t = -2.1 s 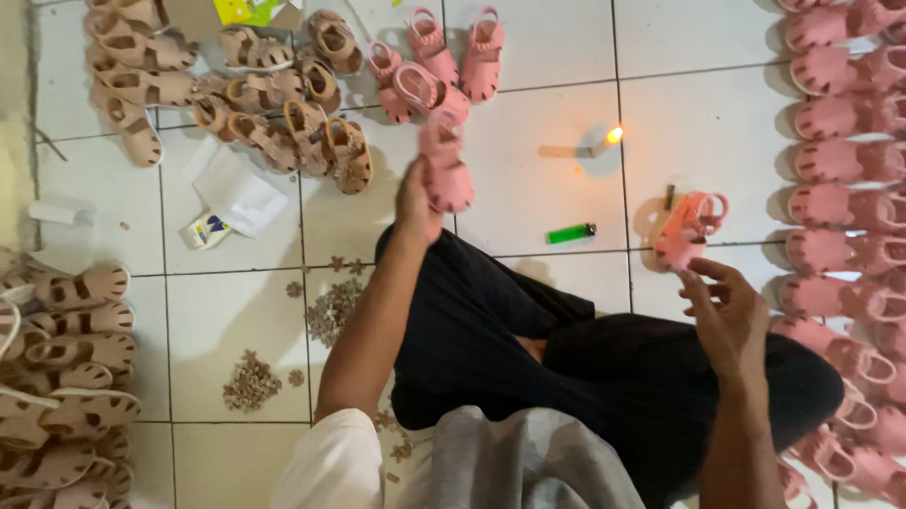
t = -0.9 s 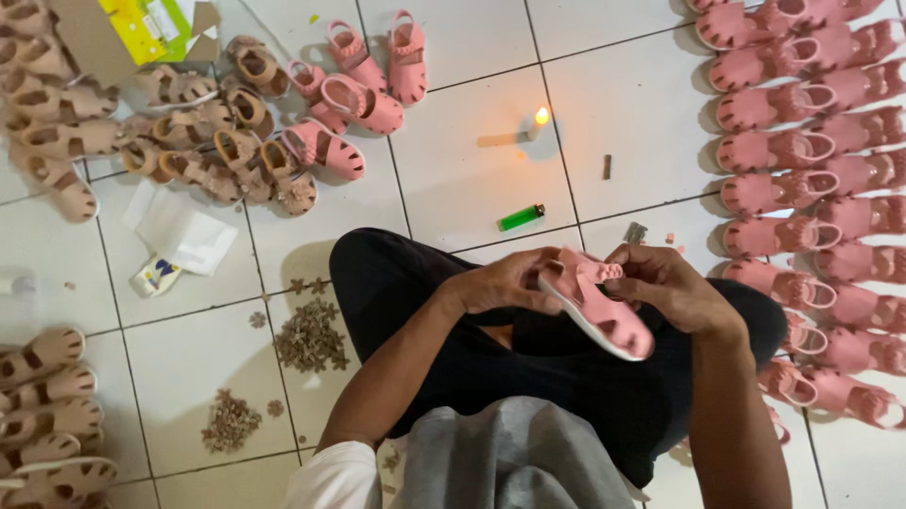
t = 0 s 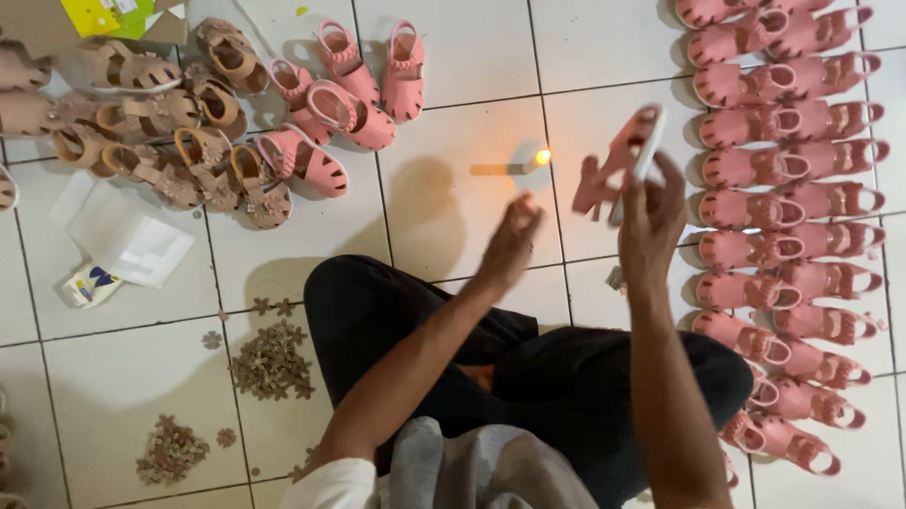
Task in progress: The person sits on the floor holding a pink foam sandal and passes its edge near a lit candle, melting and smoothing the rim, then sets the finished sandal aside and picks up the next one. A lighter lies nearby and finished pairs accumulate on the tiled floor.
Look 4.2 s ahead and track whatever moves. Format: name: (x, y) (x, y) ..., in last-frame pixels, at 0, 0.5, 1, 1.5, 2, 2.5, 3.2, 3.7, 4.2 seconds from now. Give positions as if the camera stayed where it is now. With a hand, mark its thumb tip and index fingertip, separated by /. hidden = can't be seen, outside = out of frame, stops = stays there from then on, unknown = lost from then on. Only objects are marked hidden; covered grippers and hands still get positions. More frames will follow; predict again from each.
pink foam sandal: (623, 163) (582, 122) (584, 115) (563, 175) (610, 224) (558, 136) (559, 141) (532, 257) (545, 284)
left hand: (543, 210)/(531, 190) (512, 160)/(515, 142) (507, 171)/(510, 154) (501, 171)/(502, 145) (564, 237)/(585, 248) (519, 230)/(544, 250) (507, 229)/(534, 250) (491, 239)/(518, 232) (539, 288)/(532, 234)
right hand: (628, 180)/(644, 153) (585, 132)/(612, 105) (582, 131)/(615, 100) (587, 165)/(584, 163) (626, 248)/(597, 222) (598, 130)/(576, 147) (588, 133)/(578, 133) (574, 260)/(579, 250) (578, 282)/(577, 272)

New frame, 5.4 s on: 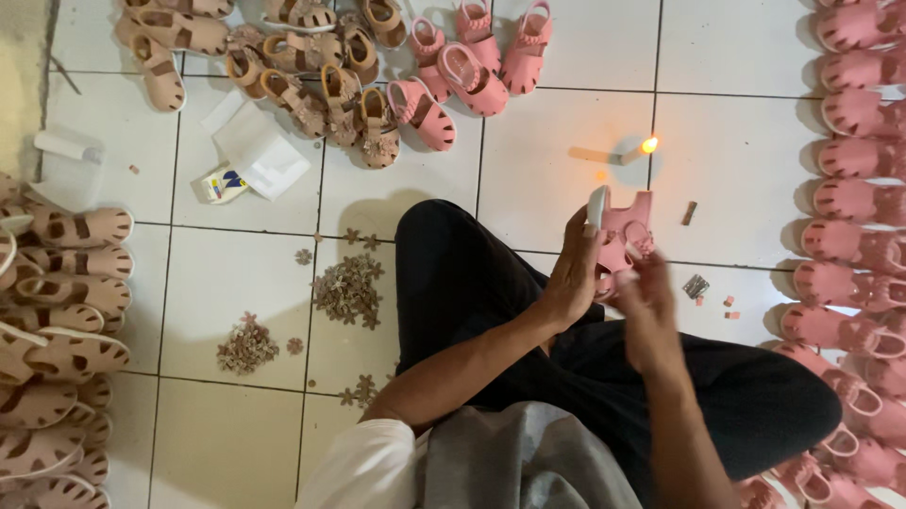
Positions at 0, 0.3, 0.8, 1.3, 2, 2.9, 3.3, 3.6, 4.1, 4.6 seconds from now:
pink foam sandal: (422, 113) (422, 113) (432, 115) (518, 222) (519, 209) (524, 191) (596, 15) stops
pink foam sandal: (619, 240) (620, 241) (609, 241) (593, 231) (580, 241) (558, 225) (578, 73) (583, 64) stops
pink foam sandal: (473, 79) (473, 79) (473, 79) (473, 79) (473, 79) (473, 79) (473, 79) (478, 94) (475, 101) (498, 146)
pink foam sandal: (527, 49) (527, 49) (527, 49) (527, 49) (527, 49) (527, 49) (527, 49) (532, 53) (544, 182) (561, 190)
left hand: (593, 228)/(601, 201) (553, 197)/(547, 179) (431, 113)/(423, 87) (510, 213)/(527, 167) (508, 213)/(514, 172) (481, 154)/(478, 125) (488, 134)/(464, 86) (479, 126)/(473, 105) (510, 118)/(463, 113) (475, 167)/(490, 120)
right hand: (622, 273)/(643, 239) (589, 270)/(605, 255) (592, 273)/(617, 252) (585, 258)/(617, 220) (577, 269)/(602, 228) (541, 232)/(535, 220) (573, 39)/(594, 22) (523, 62)/(531, 41) (548, 206)/(556, 175) (566, 220)/(584, 170)

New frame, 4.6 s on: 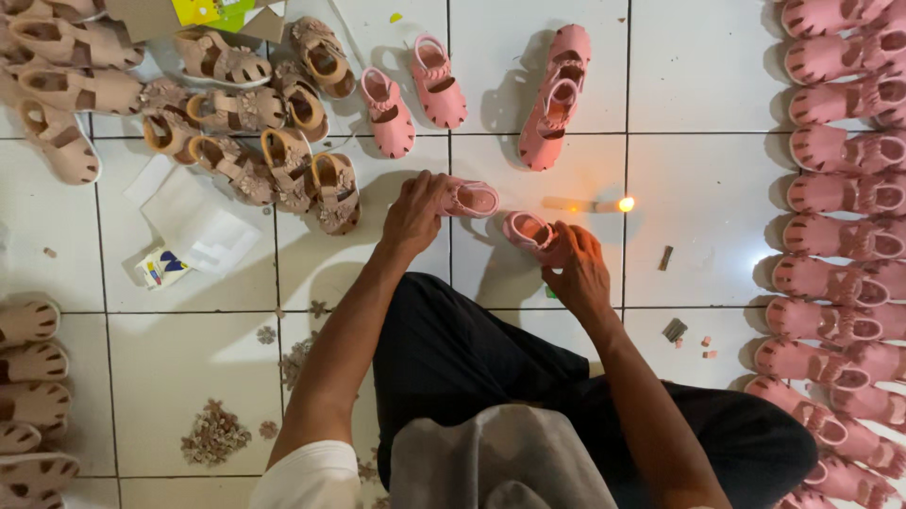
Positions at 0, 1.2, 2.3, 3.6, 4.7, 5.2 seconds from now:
pink foam sandal: (466, 198) (500, 47) (511, 69) stops
pink foam sandal: (534, 235) (496, 131) (506, 137) stops
pink foam sandal: (386, 112) (386, 112) (399, 165) (439, 59) (478, 74) (478, 74)
pink foam sandal: (437, 82) (437, 82) (475, 247) (455, 130) (467, 138) (467, 138)
left hand: (442, 217)/(455, 170) (401, 150)/(371, 110) (332, 155)/(387, 133) (441, 70)/(424, 44) (502, 454)/(490, 452) outside
right hand: (542, 266)/(557, 216) (491, 93)/(515, 57) (498, 295)/(494, 249) (558, 99)/(599, 76) (678, 426)/(673, 420) outside

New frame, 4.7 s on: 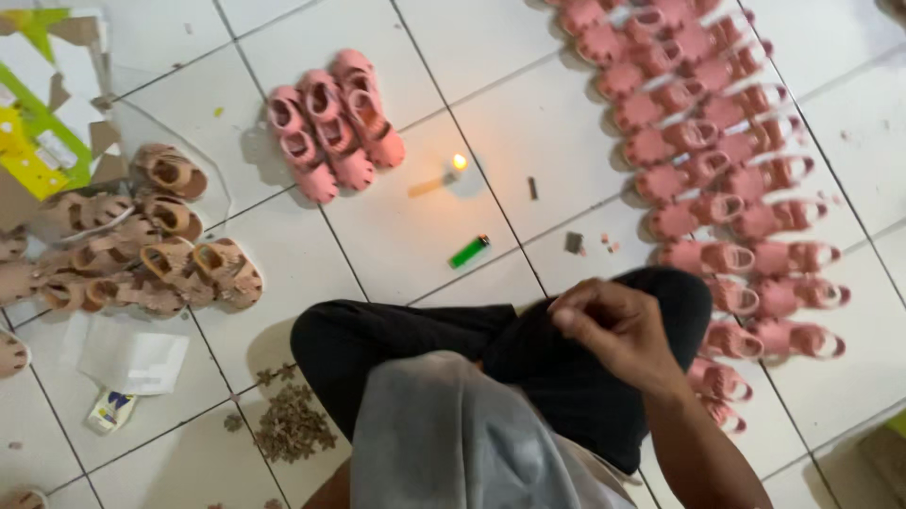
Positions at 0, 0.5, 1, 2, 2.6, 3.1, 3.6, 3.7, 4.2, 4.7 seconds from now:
pink foam sandal: (719, 382) (719, 382) (718, 387) (527, 218) (508, 218) (501, 231) (516, 286) (519, 272) (531, 236) (479, 120)
pink foam sandal: (722, 416) (722, 416) (702, 416) (560, 231) (547, 208) (537, 214) stops
left hand: (473, 421)/(464, 426) outside outside (449, 362)/(472, 352) unknown
right hand: (562, 314)/(560, 312) (767, 359)/(780, 353) (688, 408)/(742, 400) (554, 211)/(548, 197) (508, 229)/(534, 199) (503, 231)/(523, 212) (572, 243)/(550, 241) (569, 246)/(550, 236) (543, 242)/(547, 221) (517, 135)/(538, 116)

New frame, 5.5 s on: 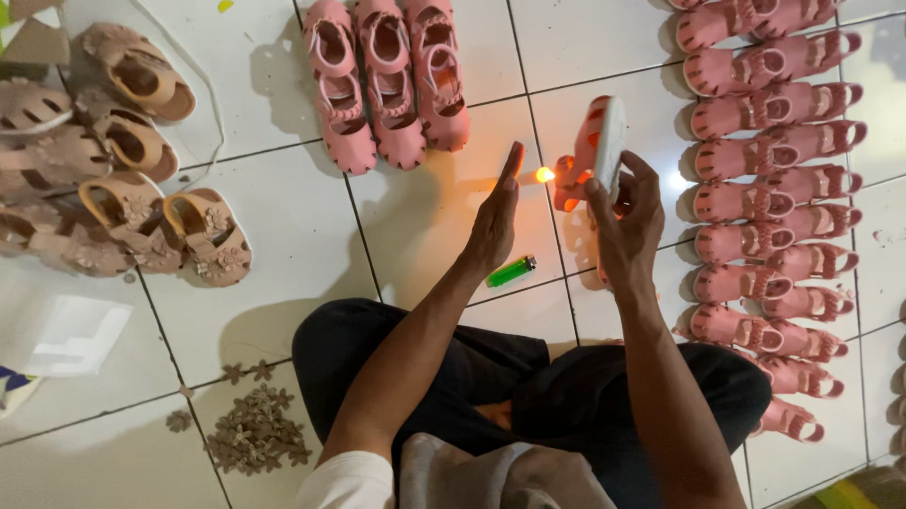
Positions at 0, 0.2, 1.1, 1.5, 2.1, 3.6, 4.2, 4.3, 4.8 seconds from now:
pink foam sandal: (592, 153) (592, 140) (622, 203) (592, 177) (558, 177) (595, 354) (606, 333) (600, 329) (562, 448)
left hand: (510, 181)/(517, 147) (513, 184)/(519, 148) (554, 227)/(551, 235) (488, 181)/(501, 149) (485, 160)/(486, 128) (567, 362)/(581, 301) (582, 355)/(578, 294) (572, 351)/(569, 290) (532, 358)/(627, 427)
right hand: (591, 179)/(622, 154) (589, 171)/(619, 147) (637, 226)/(625, 190) (628, 166)/(618, 171) (590, 178)/(601, 167) (658, 363)/(628, 339) (614, 349)/(620, 293) (607, 341)/(615, 289) (621, 460)/(608, 385)

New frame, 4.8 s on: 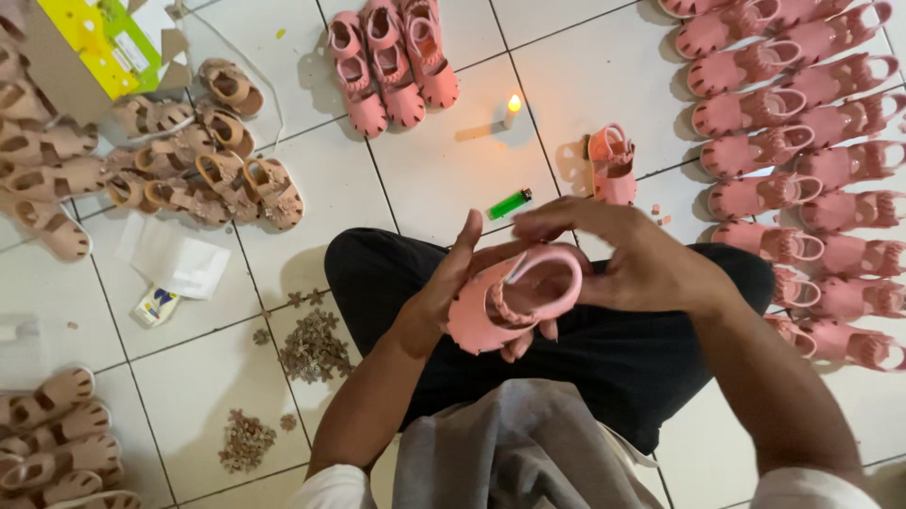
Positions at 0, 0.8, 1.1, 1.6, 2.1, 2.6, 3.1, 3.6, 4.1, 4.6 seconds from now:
pink foam sandal: (512, 297) (514, 351) (515, 342) (453, 179) (444, 183) stops
pink foam sandal: (612, 164) (612, 164) (612, 164) (610, 164) (559, 211) (586, 145) (534, 82) (537, 93) (582, 65) (531, 82)
left hand: (469, 212)/(562, 268) (506, 270)/(557, 327) (514, 276)/(535, 337) (436, 151)/(434, 157) (510, 193)/(535, 193) (486, 130)/(487, 112) (483, 107)/(487, 87) (485, 115)/(487, 95) (477, 120)/(480, 100) (465, 124)/(468, 104)
right hand: (551, 289)/(526, 221) (552, 341)/(529, 303) (553, 327)/(524, 293) (583, 191)/(641, 152) (559, 251)/(591, 202) (626, 148)/(618, 127) (562, 83)/(569, 59) (565, 86)/(573, 65) (581, 111)/(603, 58) (553, 118)/(554, 56)

